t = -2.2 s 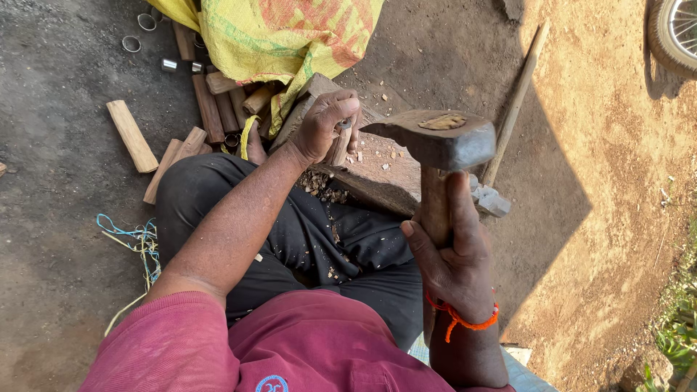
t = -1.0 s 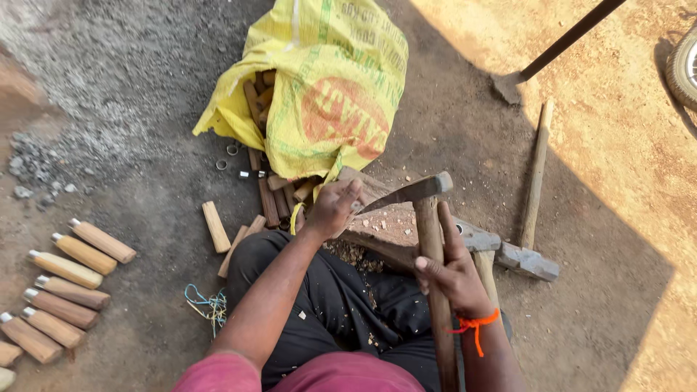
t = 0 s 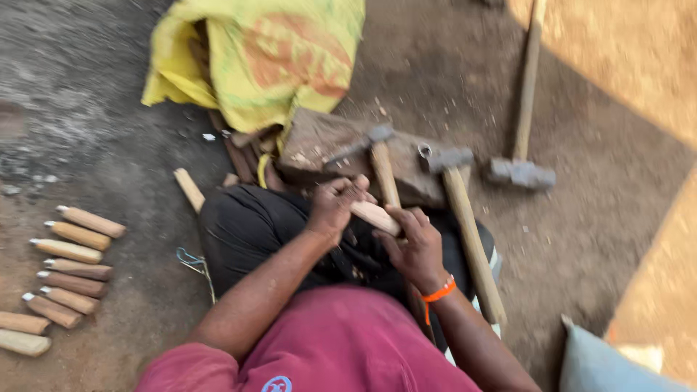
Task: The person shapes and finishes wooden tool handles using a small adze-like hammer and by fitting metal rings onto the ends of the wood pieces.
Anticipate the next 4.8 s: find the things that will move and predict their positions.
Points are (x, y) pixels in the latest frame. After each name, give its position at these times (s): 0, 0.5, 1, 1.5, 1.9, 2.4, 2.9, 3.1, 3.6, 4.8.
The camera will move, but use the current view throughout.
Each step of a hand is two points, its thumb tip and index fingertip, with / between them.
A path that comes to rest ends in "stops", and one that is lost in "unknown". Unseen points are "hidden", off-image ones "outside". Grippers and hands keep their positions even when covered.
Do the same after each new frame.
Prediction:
short-handled sledge hammer: (466, 223) (466, 223) (466, 223) (464, 203) (463, 190) (461, 177) (473, 175) (468, 183) (463, 220) (466, 159)
pale wooden tool handle: (376, 217) (325, 201) (354, 146) (271, 143) (201, 162) (199, 156) (196, 152) (210, 142) (303, 105) (334, 105)
metal ferrule ring: (425, 150) (430, 142) hidden hidden hidden (304, 122) (304, 122) (304, 122) hidden hidden
left hand: (364, 181)/(363, 197) (346, 213)/(330, 199) (355, 147)/(344, 141) (293, 146)/(276, 134) (221, 159)/(212, 151) (213, 152)/(217, 157) (191, 146)/(196, 133) (214, 140)/(199, 124) (318, 113)/(307, 96) (339, 111)/(331, 104)
right hand: (380, 239)/(391, 215) (425, 156)/(437, 129) (442, 120)/(446, 108) (326, 111)/(325, 104) (320, 119)/(315, 95) (445, 165)/(464, 136) (457, 192)/(488, 156) (449, 200)/(466, 158) (454, 235)/(468, 187) (440, 165)/(480, 117)

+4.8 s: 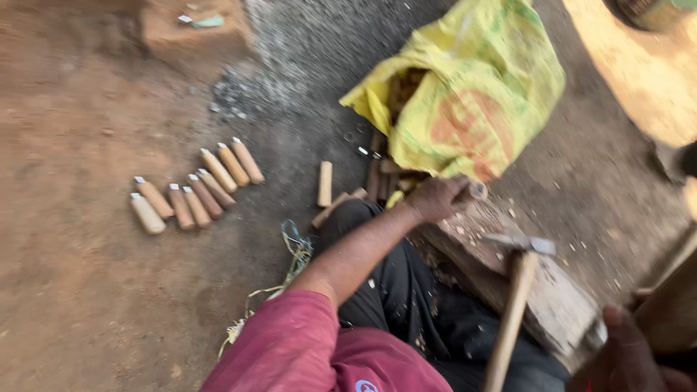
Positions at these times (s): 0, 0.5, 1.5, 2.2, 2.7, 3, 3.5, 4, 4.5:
short-handled sledge hammer: (664, 316) (620, 260) (591, 358) (656, 318) (540, 244) outside (686, 257) (550, 226) (540, 231)
pale wooden tool handle: (470, 193) (473, 195) (484, 182) (493, 201) (495, 198) (498, 199) (496, 200) (490, 202) (489, 202)
metal ferrule ring: hidden hidden (472, 210) (507, 195) (507, 189) (508, 191) (508, 192) stops
left hand: (473, 200)/(466, 190) (468, 206)/(464, 194) (482, 209)/(477, 195) (506, 211)/(506, 193) (506, 213)/(508, 189) (507, 214)/(507, 190) (507, 212)/(506, 191) (503, 212)/(499, 192) (494, 209)/(487, 197)
right hand: (598, 303)/(657, 284) (572, 320)/(633, 277) (559, 383)/(615, 355) (572, 339)/(693, 342) (530, 292)/(550, 245) (623, 304)/outside (572, 284)/(667, 262) (535, 284)/(567, 225) (525, 282)/(552, 231)

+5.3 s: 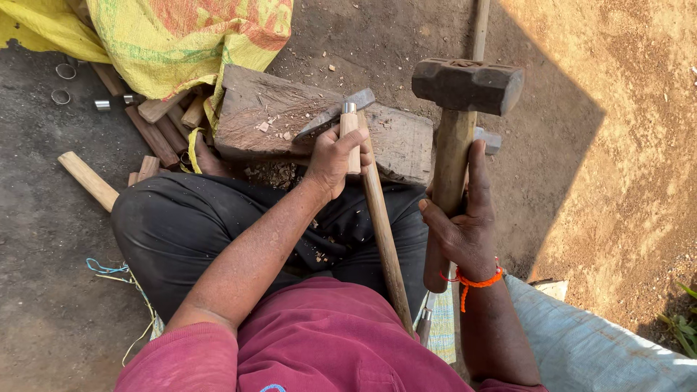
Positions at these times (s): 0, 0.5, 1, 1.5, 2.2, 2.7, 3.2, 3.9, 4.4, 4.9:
short-handled sledge hammer: (452, 158) (415, 150) (392, 158) (396, 161) (416, 205) (420, 187) stops
pale wooden tool handle: (350, 142) (350, 144) (344, 145) (346, 147) (380, 162) (448, 244) (461, 285) (368, 159) (325, 118) (298, 104)
metal ferrule ring: (348, 108) (349, 110) (340, 109) (345, 111) (381, 152) (447, 228) (457, 278) (378, 154) (332, 113) (304, 98)
left hand: (364, 132)/(363, 138) (357, 130)/(362, 135) (340, 124)/(361, 126) (333, 126)/(363, 129) (374, 169)/(387, 144) (473, 267)/(481, 224) (483, 320)/(476, 284) (382, 166)/(365, 131) (328, 117)/(318, 103) (301, 116)/(302, 100)
right hand: (424, 206)/(480, 146) (403, 190)/(428, 126) (393, 195)/(402, 128) (393, 198)/(402, 132) (406, 221)/(424, 169) (424, 265)/(406, 239) (433, 271)/(449, 235) (359, 215)/(369, 176) (354, 209)/(355, 178) (373, 220)/(399, 174)

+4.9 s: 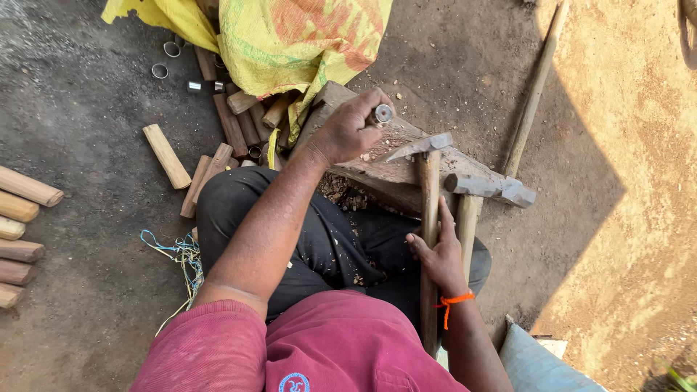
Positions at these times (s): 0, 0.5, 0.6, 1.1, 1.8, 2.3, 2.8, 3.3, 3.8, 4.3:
short-handled sledge hammer: (466, 234) (467, 250) (475, 252) (512, 179) (439, 176) (438, 163) (489, 156) (427, 174) (416, 178) (489, 218)
pale wooden tool handle: (376, 118) (347, 92) (356, 86) (367, 115) (368, 114) (364, 111) (373, 113) (360, 114) (362, 115) (368, 104)
metal ferrule ring: (383, 113) (353, 90) (362, 85) (371, 111) (370, 111) (366, 108) (375, 110) (375, 101) (375, 91) (375, 82)
left hand: (375, 129)/(382, 115) (389, 116)/(369, 113) (392, 109)/(372, 108) (392, 123)/(376, 123) (393, 117)/(376, 118) (388, 114)/(374, 116) (390, 119)/(372, 118) (390, 120)/(384, 113) (388, 123)/(383, 116) (383, 121)/(387, 96)
right hand: (410, 237)/(442, 200) (449, 247)/(475, 221) (452, 245)/(472, 218) (454, 217)/(531, 170) (430, 213)/(457, 162) (432, 219)/(460, 165) (444, 212)/(504, 147) (423, 224)/(452, 164) (412, 220)/(428, 175) (466, 245)/(510, 197)

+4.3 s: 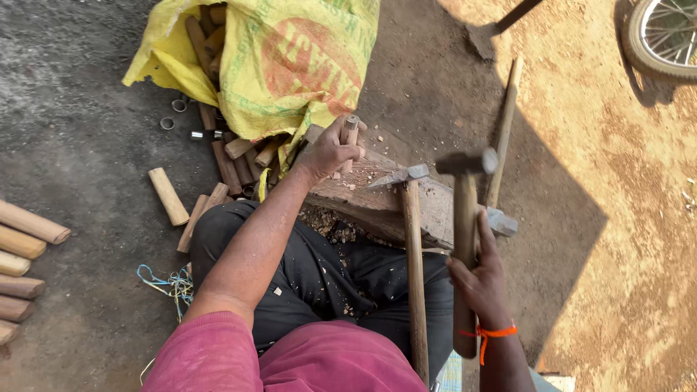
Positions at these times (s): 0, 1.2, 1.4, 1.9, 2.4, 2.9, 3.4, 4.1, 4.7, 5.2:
short-handled sledge hammer: (465, 229) (450, 214) (446, 208) (461, 211) (441, 214) (442, 227) (446, 228) (453, 225) (456, 244) (456, 244)
pale wooden tool handle: (348, 142) outside outside outside stops
metal ferrule ring: (353, 121) outside outside outside stops
brown wooden handle blank: (240, 146) (240, 146) (240, 146) (240, 146) (240, 146) (240, 146) (207, 148) (161, 149) (172, 116) (245, 157)
left hand: (361, 151)/(363, 131) outside outside outside (193, 69)/(150, 32) (192, 101)/(189, 95) (204, 169)/(201, 154) (180, 164)/(169, 129) (199, 63)/(182, 58) (164, 104)/(156, 83)
right hand: (451, 261)/(484, 211) (440, 248)/(449, 213) (436, 246)/(445, 211) (418, 228)/(434, 196) (429, 245)/(454, 215) (429, 250)/(456, 221) (431, 251)/(458, 220) (437, 246)/(463, 219) (403, 243)/(420, 215) (399, 244)/(415, 219)

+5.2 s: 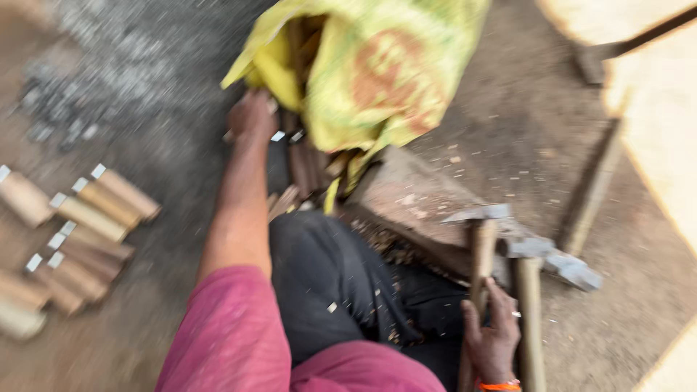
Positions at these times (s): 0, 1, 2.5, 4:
brown wooden handle blank: (334, 189) (442, 286) (398, 143) (392, 150)
metal ferrule ring: hidden hidden (511, 200) (423, 190)
left hand: (270, 113)/(268, 94) (445, 303)/(440, 279) (407, 101)/(426, 106) (407, 119)/(408, 121)
right hand: (465, 300)/(489, 278) (438, 308)/(455, 288) (515, 201)/(508, 174) (422, 182)/(422, 171)

